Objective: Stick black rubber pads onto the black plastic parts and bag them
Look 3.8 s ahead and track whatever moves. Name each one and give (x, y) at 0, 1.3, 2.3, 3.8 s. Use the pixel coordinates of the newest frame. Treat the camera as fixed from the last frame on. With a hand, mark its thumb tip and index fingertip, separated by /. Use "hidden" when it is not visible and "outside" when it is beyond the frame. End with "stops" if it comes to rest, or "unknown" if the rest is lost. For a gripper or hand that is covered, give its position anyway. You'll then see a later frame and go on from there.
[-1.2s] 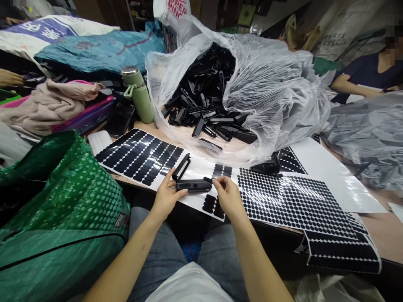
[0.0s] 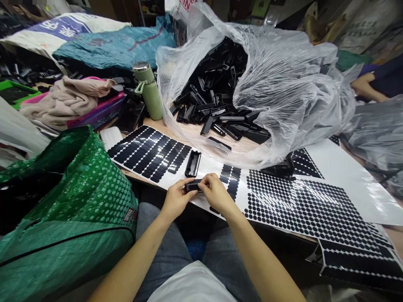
left hand: (198, 191)/(195, 179) (24, 209)/outside (230, 131)/(233, 124) (218, 177)/(221, 186)
right hand: (201, 183)/(201, 187) (219, 192)/(222, 192) (248, 187)/(248, 193) (248, 174)/(246, 173)

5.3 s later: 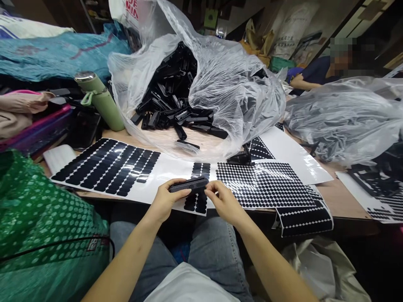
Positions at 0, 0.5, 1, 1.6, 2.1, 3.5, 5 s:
black plastic part: (188, 186) (180, 190) (180, 190) (169, 177) (182, 185) (185, 192) (175, 175)
black plastic part: (189, 180) (182, 184) (182, 184) (178, 178) (190, 186) (188, 184) (183, 181)
white sheet of oblong black rubber pads: (135, 174) (135, 174) (135, 174) (134, 174) (157, 180) stops
left hand: (190, 191)/(187, 181) (189, 194)/(185, 183) (189, 194)/(184, 184) (173, 183)/(166, 174) (185, 189)/(180, 181) (185, 197)/(182, 184) (176, 183)/(174, 174)
right hand: (209, 190)/(209, 196) (195, 186)/(194, 191) (194, 187)/(193, 192) (204, 209)/(210, 221) (213, 181)/(216, 179) (206, 187)/(209, 192) (215, 179)/(218, 178)

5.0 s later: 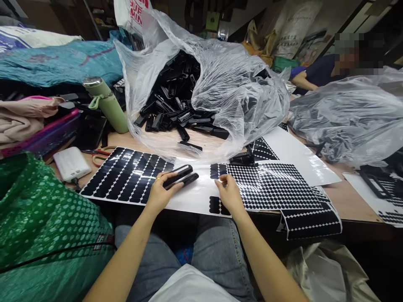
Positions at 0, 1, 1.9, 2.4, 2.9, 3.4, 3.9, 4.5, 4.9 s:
black plastic part: (186, 181) (193, 189) (193, 190) (192, 189) (193, 194) (193, 195) (194, 194) (183, 178) hidden
left hand: (179, 183)/(177, 174) (197, 190)/(195, 183) (193, 193)/(191, 187) (191, 191)/(188, 185) (191, 197)/(191, 188) (191, 198)/(192, 189) (192, 197)/(192, 189) (174, 187)/(176, 183) unknown
right hand: (218, 179)/(221, 178) (206, 185)/(206, 189) (216, 177)/(218, 176) (218, 177)/(218, 179) (210, 188)/(215, 192) (210, 189)/(214, 193) (212, 189)/(213, 192) (220, 182)/(222, 181) (215, 186)/(216, 186)

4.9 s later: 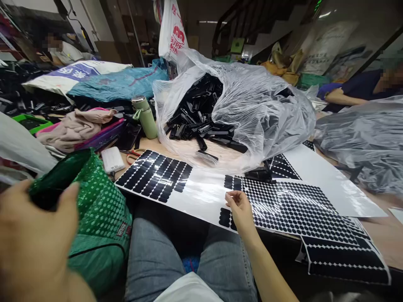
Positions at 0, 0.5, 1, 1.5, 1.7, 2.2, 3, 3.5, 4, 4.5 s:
black plastic part: hidden hidden hidden (204, 168) (204, 189) (200, 200) (202, 201) (202, 200) (199, 203) (200, 206)
black plastic part: hidden hidden hidden (203, 155) (204, 174) (207, 186) (204, 189) (205, 188) (209, 190) (211, 191)
right hand: (228, 194)/(229, 194) (237, 198)/(237, 201) (236, 190)/(235, 193) (238, 174)/(237, 175) (236, 173)/(236, 174) (215, 193)/(214, 198) (229, 186)/(233, 185) (231, 187)/(232, 187) (214, 195)/(214, 200) (208, 202)/(208, 209)

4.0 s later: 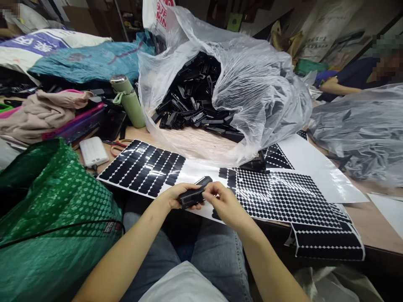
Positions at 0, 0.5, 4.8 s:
black plastic part: (193, 198) (193, 201) (200, 165)
left hand: (200, 187)/(204, 196) (204, 189)/(205, 198) (192, 189)/(198, 176)
right hand: (208, 190)/(209, 195) (202, 198)/(202, 205) unknown

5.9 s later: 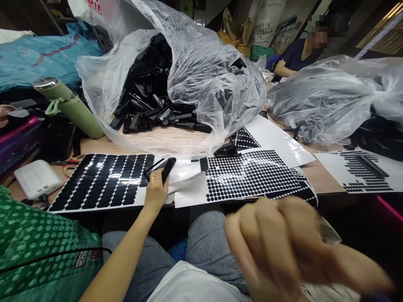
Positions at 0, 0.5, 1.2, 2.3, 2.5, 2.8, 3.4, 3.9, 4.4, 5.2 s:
black plastic part: (156, 169) (156, 169) (156, 169) (156, 169) (156, 169) (156, 169) (156, 169) (164, 181) (163, 181) (162, 210)
black plastic part: (167, 170) (166, 169) (163, 170) (177, 203) (176, 203) (150, 160) (146, 175) (175, 186) (175, 187) (162, 183)
left hand: (168, 177)/(164, 168) (170, 175)/(166, 168) (167, 176)/(163, 170) (182, 189)/(185, 196) (184, 190)/(186, 199) (160, 168)/(153, 162) (145, 172)/(150, 178) (175, 181)/(178, 187) (175, 181)/(178, 187) (174, 194)/(179, 207)
right hand: (343, 285)/(317, 275) (214, 184)/(218, 188) (203, 171)/(204, 165) (190, 192)/(189, 196) (188, 193)/(188, 198) (197, 184)/(200, 184) (202, 183)/(205, 184) (200, 181)/(203, 180) (199, 184)/(199, 186) (190, 193)/(196, 198)

